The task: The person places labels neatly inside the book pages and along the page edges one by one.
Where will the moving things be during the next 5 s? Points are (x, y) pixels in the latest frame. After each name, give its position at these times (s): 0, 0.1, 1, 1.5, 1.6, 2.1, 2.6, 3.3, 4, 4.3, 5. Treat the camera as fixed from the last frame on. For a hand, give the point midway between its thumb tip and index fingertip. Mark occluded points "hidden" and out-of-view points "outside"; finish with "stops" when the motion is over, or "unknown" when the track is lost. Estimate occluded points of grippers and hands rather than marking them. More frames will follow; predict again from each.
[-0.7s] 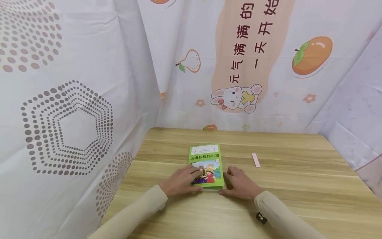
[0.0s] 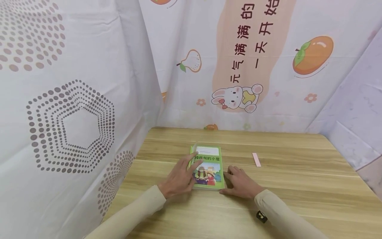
green illustrated paperback book: (205, 167) (205, 167) (196, 166) (194, 166) stops
left hand: (196, 170) (194, 168) (193, 184) (193, 182) (192, 181) (188, 176) (186, 168) (187, 174) stops

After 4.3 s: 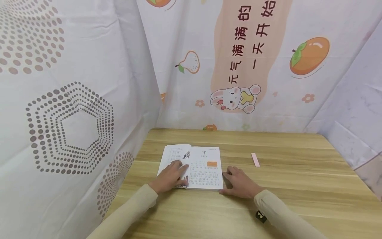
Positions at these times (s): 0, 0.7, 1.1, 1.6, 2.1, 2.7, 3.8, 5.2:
right hand: (220, 185) (220, 184) (221, 185) (230, 179) (247, 167) (254, 165) (256, 164) (254, 159)

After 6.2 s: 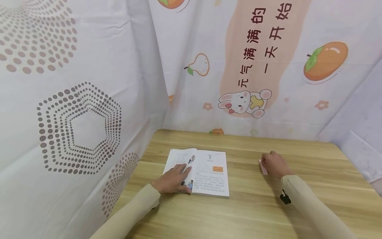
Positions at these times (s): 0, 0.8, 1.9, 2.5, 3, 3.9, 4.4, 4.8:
pink sticky label: hidden hidden hidden (261, 161) (259, 159) (248, 156) (241, 154) (233, 154)
right hand: (263, 164) (262, 162) (265, 160) (264, 158) (259, 157) (244, 157) (236, 157) (230, 156)

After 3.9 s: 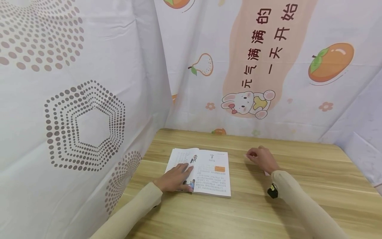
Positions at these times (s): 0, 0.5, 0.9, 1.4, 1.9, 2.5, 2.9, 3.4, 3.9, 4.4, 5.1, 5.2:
pink sticky label: (251, 157) (243, 154) (235, 154) (227, 154) (225, 156) (224, 157) (224, 157) (224, 157) (229, 156) stops
right hand: (247, 157) (238, 157) (233, 156) (226, 157) (225, 159) (225, 159) (225, 159) (225, 160) (232, 161) (245, 163) (260, 168) (262, 169)

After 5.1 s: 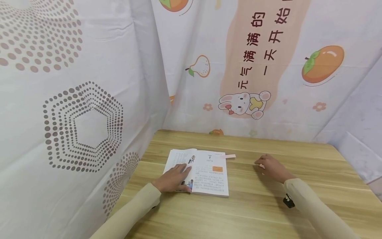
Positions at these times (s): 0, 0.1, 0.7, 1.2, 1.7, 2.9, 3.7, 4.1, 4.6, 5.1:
right hand: (256, 168) (259, 168) (267, 174) (268, 178) (266, 175) (263, 171) (260, 166) (265, 169) (265, 167) (264, 166)

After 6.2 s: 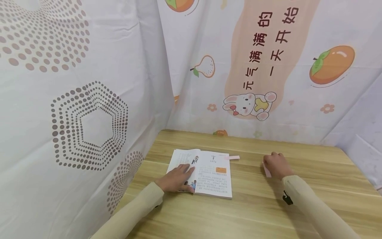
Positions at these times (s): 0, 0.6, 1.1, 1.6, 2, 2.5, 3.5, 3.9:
pink sticky label: hidden hidden (265, 166) (264, 165) (262, 161) (253, 163) (241, 162) (232, 164)
right hand: (265, 165) (267, 164) (266, 162) (263, 162) (258, 163) (248, 163) (237, 164) (232, 164)

